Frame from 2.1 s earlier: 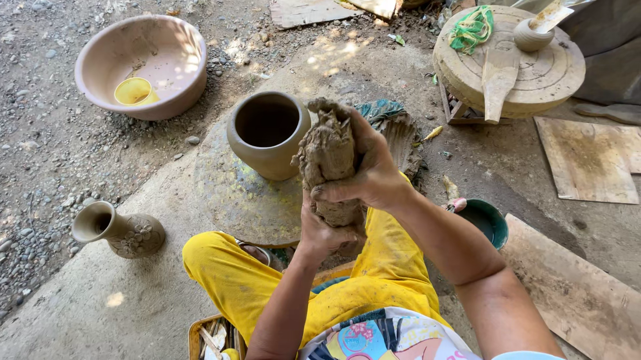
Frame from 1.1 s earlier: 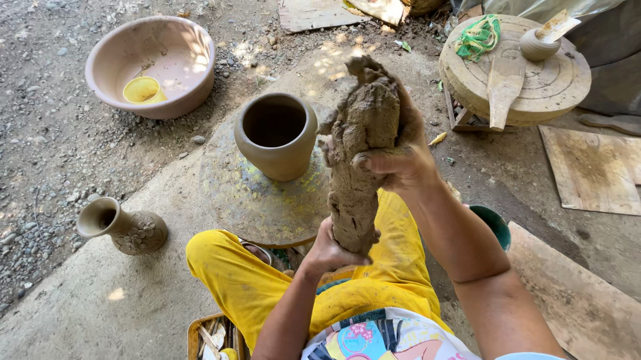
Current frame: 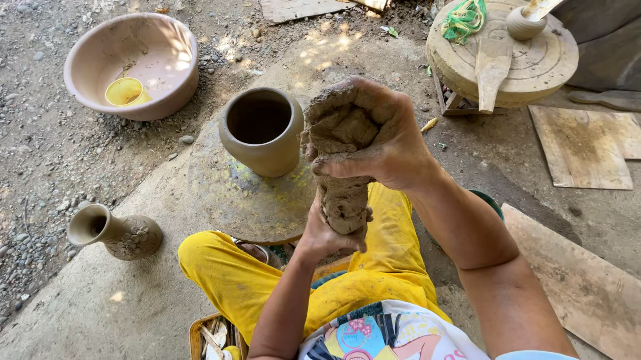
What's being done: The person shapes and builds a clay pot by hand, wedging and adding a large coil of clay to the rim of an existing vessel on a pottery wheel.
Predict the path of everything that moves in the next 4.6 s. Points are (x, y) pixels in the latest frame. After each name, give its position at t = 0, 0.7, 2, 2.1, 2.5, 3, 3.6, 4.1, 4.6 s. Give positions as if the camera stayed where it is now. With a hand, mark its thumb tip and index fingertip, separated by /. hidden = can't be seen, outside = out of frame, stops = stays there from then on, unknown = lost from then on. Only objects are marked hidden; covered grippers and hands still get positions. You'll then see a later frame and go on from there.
thick clay coil: (343, 165) (349, 158) (345, 161) (345, 161) (349, 126) (351, 83) (342, 89) (342, 96) (348, 102)
left hand: (368, 247)/(350, 180) (373, 257)/(371, 224) (347, 220)/(329, 131) (331, 228)/(325, 132) (331, 235)/(328, 135) (311, 219)/(321, 154) (277, 155)/(279, 120) (274, 147)/(269, 127) (252, 138)/(249, 130)
right hand: (329, 168)/(322, 106) (330, 142)/(331, 86) (334, 149)/(327, 85) (337, 143)/(330, 74) (324, 96)/(322, 23) (327, 9)/outside (376, 40)/(392, 25) (387, 58)/(402, 40) (391, 63)/(408, 43)

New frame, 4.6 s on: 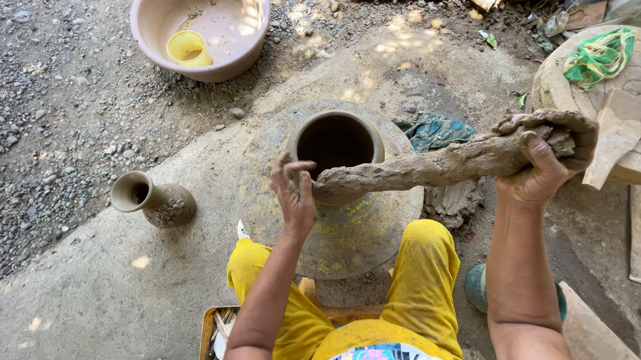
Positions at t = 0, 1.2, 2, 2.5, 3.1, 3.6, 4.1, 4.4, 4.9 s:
thick clay coil: (446, 165) (441, 136) (425, 120) (419, 124) (420, 150) (414, 149) (403, 154) (392, 157) (388, 161)
left hand: (307, 169)/(305, 159) (337, 209)/(352, 136) (354, 207)/(353, 126) (289, 188)/(249, 176) (330, 186)/(293, 137) (327, 213)/(363, 142) (329, 217)/(364, 139) (331, 217)/(366, 146) (335, 217)/(363, 145)
right hand: (532, 140)/(573, 119) (503, 87)/(529, 63) (471, 59)/(486, 45) (485, 58)/(501, 48) (482, 104)/(502, 86) (465, 106)/(488, 88) (450, 106)/(468, 92) (452, 107)/(470, 92) (443, 108)/(460, 94)

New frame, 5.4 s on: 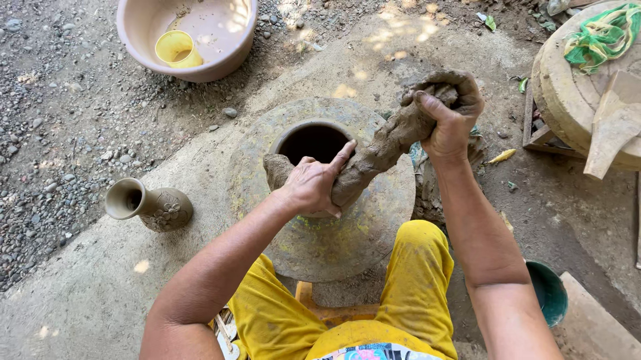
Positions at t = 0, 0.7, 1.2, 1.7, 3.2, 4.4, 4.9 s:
thick clay coil: (369, 162) (360, 161) (351, 172) (349, 178) (334, 179) (317, 160) (308, 157)
left hand: (337, 217)/(352, 137) (359, 204)/(346, 117) (297, 186)/(246, 178) (257, 201)/(229, 192) (323, 218)/(337, 138) (347, 200)/(327, 116) (348, 196)/(316, 120)
right hand: (426, 95)/(438, 81) (401, 75)/(412, 66) (408, 66)/(417, 59) (408, 96)/(419, 88) (370, 124)/(381, 115) (355, 121)/(365, 100) (369, 159)/(393, 140)

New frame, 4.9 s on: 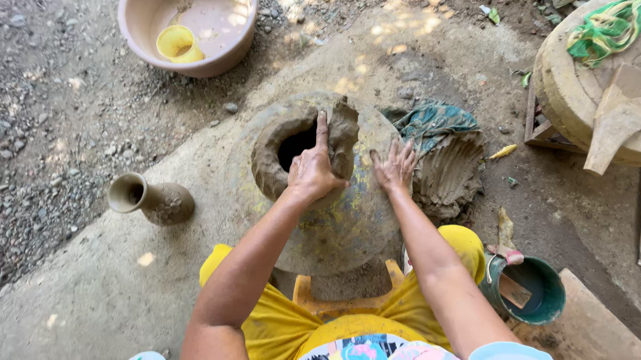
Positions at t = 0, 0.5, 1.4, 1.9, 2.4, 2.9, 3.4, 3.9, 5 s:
left hand: (346, 191)/(313, 115) (342, 189)/(319, 114) (337, 191)/(314, 113) (338, 190)/(317, 112) (337, 197)/(317, 117) (340, 196)/(324, 117) (341, 201)/(328, 119) (318, 183)/(309, 128) (309, 209)/(331, 140)
right hand: (370, 156)/(394, 136) (364, 136)/(370, 109) (357, 139)/(356, 120) (371, 169)/(397, 151) (377, 182)/(407, 173) (384, 156)/(410, 145) (378, 177)/(403, 165) (344, 200)/(330, 156) (500, 203)/(523, 171)

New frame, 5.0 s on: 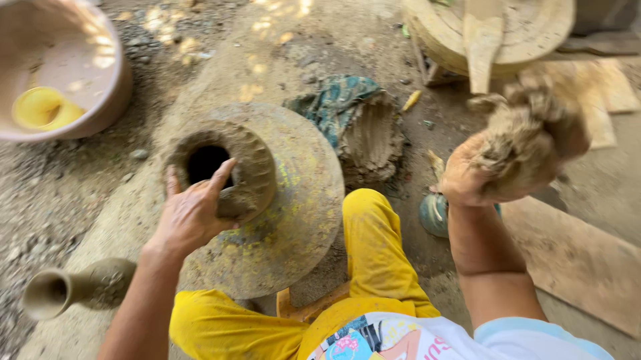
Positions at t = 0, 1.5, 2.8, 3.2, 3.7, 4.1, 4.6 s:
thick clay coil: (212, 170) (211, 168) (213, 170) (203, 174) (195, 166) (206, 162) (202, 168)
wide-mouthed clay pot: (220, 175) (217, 173) (222, 174) (208, 178) (200, 172) (210, 168) (209, 173)
round pottery wheel with yellow specks: (245, 203) (245, 205) (249, 205) (227, 203) stops
left hand: (238, 229)/(231, 155) (259, 217)/(235, 137) (275, 196)/(231, 126) (183, 189)/(131, 167) (243, 180)/(209, 141) (249, 161)/(230, 126) (249, 154)/(227, 124)
right hand: (397, 155)/(403, 121) (300, 176)/(317, 157) (303, 181)/(321, 159) (262, 129)/(258, 115) (250, 121)/(241, 115) (266, 138)/(257, 132) (282, 188)/(275, 183)

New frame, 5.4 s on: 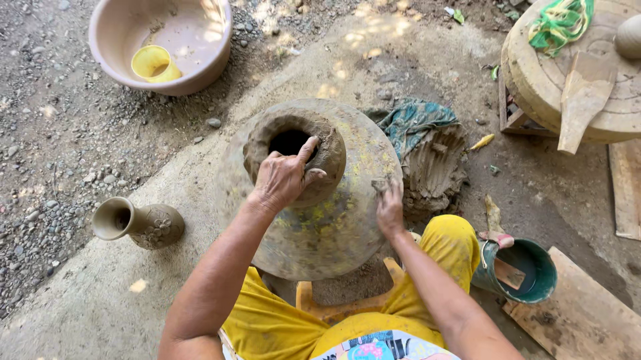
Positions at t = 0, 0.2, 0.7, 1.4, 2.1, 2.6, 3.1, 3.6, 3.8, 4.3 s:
left hand: (323, 174)/(314, 138) (315, 174)/(312, 136) (327, 170)/(311, 151) (329, 177)/(325, 145) (333, 173)/(329, 136) (335, 164)/(329, 133) (341, 159)/(324, 122) (227, 173)/(218, 151) (232, 182)/(221, 158) (245, 181)/(230, 156)
right hand: (377, 190)/(377, 184) (368, 155)/(371, 146) (358, 151)/(347, 135) (362, 163)/(358, 154) (365, 166)/(360, 158) (364, 181)/(362, 170) (309, 238)/(302, 229) (471, 151)/(487, 130) outside (454, 174)/(472, 162)

